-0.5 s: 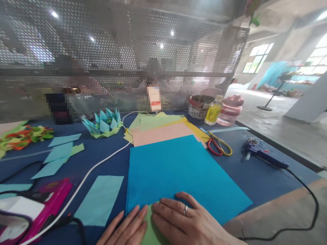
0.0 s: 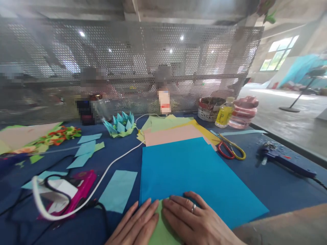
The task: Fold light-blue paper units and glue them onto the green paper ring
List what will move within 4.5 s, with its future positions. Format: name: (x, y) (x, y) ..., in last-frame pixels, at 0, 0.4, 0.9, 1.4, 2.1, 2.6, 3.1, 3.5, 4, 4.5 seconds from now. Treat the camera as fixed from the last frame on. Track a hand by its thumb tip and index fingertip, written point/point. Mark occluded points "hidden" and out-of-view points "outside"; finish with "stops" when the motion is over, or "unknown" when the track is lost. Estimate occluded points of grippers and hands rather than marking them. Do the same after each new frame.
small light-green paper rectangle: (161, 226) (159, 225) (159, 226) (158, 225) (160, 225) (147, 225) (154, 215) (157, 209) (161, 203) (156, 185)
large bright-blue paper sheet: (189, 179) (189, 179) (189, 179) (189, 179) (189, 179) (188, 176) (222, 185) (199, 181) (188, 173) (186, 174)
right hand: outside/(162, 210) (174, 238)/(162, 210) (170, 233)/(161, 207) (169, 242)/(161, 206) (171, 227)/(163, 208) (252, 195)/(232, 185) (267, 140)/(252, 132) (213, 151)/(210, 132) (197, 194)/(178, 183) (196, 228)/(178, 210)

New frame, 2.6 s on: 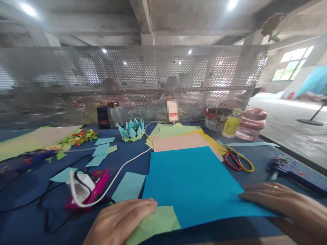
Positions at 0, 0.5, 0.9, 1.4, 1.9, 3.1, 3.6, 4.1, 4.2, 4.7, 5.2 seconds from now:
small light-green paper rectangle: (156, 222) (161, 215) (164, 211) (167, 207) (162, 189) (165, 206) (167, 208) (158, 195) (159, 187) (162, 204) (163, 204)
large bright-blue paper sheet: (193, 182) (226, 194) (205, 190) (193, 180) (191, 181) (190, 179) (189, 180) (187, 180) stops
left hand: (144, 235)/(156, 209) (167, 175)/(155, 193) (165, 169)/(162, 176) (149, 208)/(169, 195) (145, 198)/(165, 184) (150, 209)/(166, 200) (153, 217)/(168, 205) (142, 200)/(161, 187) (140, 192)/(161, 179) (145, 207)/(163, 197) (143, 207)/(164, 197)
right hand: (258, 208)/(238, 195) (269, 152)/(256, 144) (218, 161)/(216, 142) (202, 200)/(184, 189) (200, 234)/(183, 215) unknown

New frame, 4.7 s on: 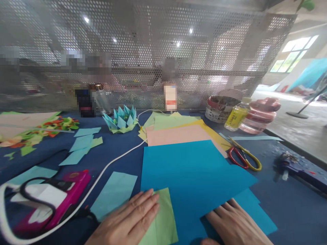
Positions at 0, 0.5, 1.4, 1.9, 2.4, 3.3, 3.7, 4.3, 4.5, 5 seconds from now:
small light-green paper rectangle: (159, 218) (159, 215) (154, 215) (154, 215) (155, 220) (158, 228) (158, 228) (154, 223) (153, 225) (154, 228)
left hand: (136, 225)/(160, 206) (133, 221)/(161, 205) (125, 223)/(152, 205) (137, 225)/(154, 204) unknown

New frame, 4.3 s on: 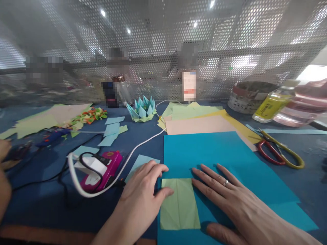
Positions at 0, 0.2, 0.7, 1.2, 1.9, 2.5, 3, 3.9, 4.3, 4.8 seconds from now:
small light-green paper rectangle: (179, 203) (179, 204) (180, 206) (168, 193) (184, 200) (186, 205) (180, 204) (179, 207) stops
left hand: (165, 184)/(168, 173) (173, 197)/(169, 168) (186, 227)/(183, 187) (174, 202)/(174, 175) (190, 221)/(186, 183) (186, 217)/(187, 187) (190, 230)/(191, 199) (170, 211)/(183, 195) (165, 211)/(181, 194) (164, 213)/(181, 196)
right hand: (207, 223)/(192, 179) (208, 218)/(196, 174) (213, 221)/(200, 172) (221, 221)/(206, 170) (241, 206)/(209, 176) (247, 215)/(211, 179) (238, 210)/(210, 178) stops

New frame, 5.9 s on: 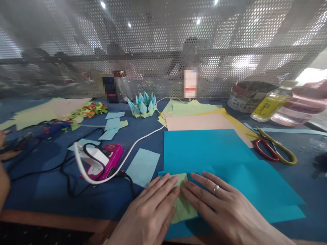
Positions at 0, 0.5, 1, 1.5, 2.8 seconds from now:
small light-green paper rectangle: (178, 197) (178, 197) (181, 195) (181, 191) (177, 183)
large bright-blue paper sheet: (218, 174) (217, 175) (216, 174) (217, 172) (214, 168)
left hand: (167, 207)/(181, 187) (177, 211)/(180, 188) (167, 200)/(182, 185) (169, 194)/(182, 181) (163, 187)/(179, 175)
right hand: (190, 216)/(181, 190) (186, 233)/(181, 189) (203, 198)/(182, 179) (209, 199)/(184, 176) (190, 195)/(183, 171)

